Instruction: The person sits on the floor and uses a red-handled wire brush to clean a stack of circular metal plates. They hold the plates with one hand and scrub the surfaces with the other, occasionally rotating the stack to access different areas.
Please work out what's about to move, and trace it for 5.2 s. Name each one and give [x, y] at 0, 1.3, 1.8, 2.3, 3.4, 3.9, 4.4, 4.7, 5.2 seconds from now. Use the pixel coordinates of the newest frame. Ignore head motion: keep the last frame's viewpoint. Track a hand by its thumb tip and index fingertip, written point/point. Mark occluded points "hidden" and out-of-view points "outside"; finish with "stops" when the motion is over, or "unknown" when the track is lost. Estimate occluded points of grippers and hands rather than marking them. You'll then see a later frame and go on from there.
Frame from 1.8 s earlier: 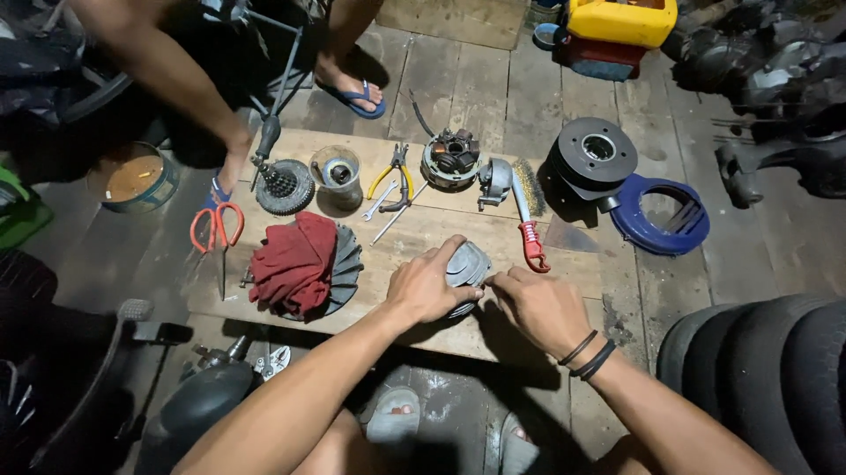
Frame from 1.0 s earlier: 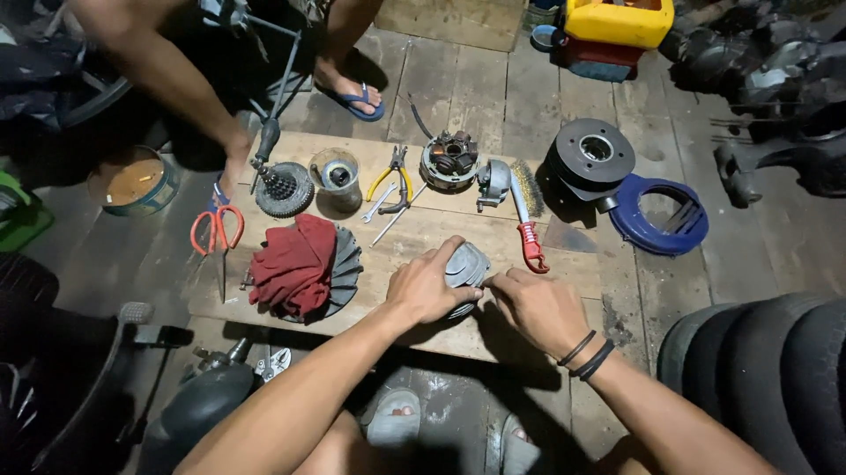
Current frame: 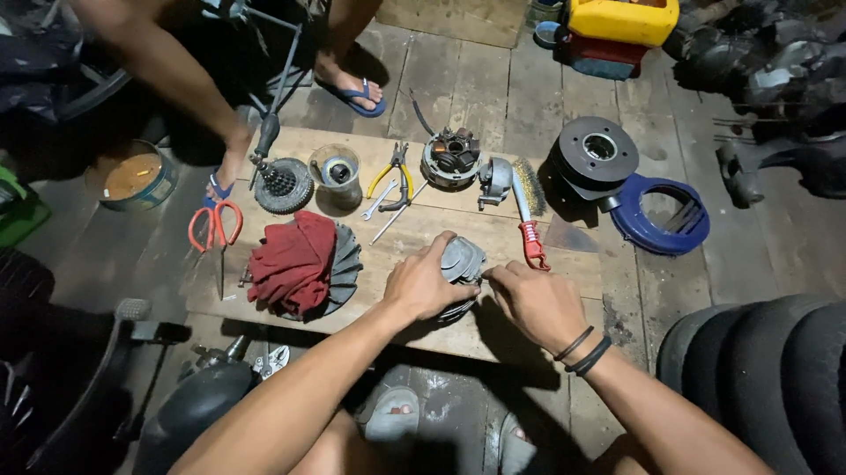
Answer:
left hand: [476, 291]/[453, 238] [478, 294]/[459, 240] [479, 294]/[460, 240] [478, 290]/[459, 239] [478, 293]/[460, 239] [475, 296]/[462, 238] [468, 296]/[457, 239] [464, 297]/[455, 240] [461, 310]/[463, 247]
right hand: [496, 289]/[497, 286] [497, 291]/[495, 285] [496, 290]/[494, 286] [497, 292]/[496, 285] [501, 281]/[506, 278] [503, 273]/[512, 273] [507, 290]/[509, 288] [501, 279]/[501, 274] [502, 279]/[509, 275]

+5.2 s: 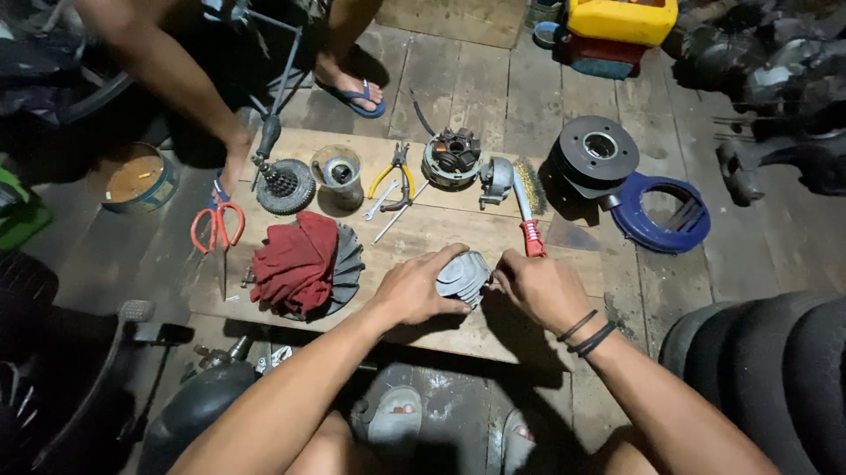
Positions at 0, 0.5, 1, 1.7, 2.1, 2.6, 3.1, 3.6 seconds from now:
small piece of sandpaper: [493, 278] [491, 276] [481, 255] [483, 270] [488, 272] [489, 265] [487, 277] [483, 292]
left hand: [463, 311]/[465, 249] [461, 312]/[460, 247] [463, 304]/[445, 232] [461, 307]/[448, 238] [464, 309]/[449, 237] [460, 320]/[442, 223] [456, 316]/[450, 234] [461, 321]/[453, 233]
right hand: [504, 280]/[511, 276] [503, 280]/[506, 277] [501, 270]/[496, 267] [500, 284]/[501, 284] [504, 287]/[505, 287] [504, 282]/[497, 272] [505, 288]/[497, 282] [511, 299]/[496, 291]

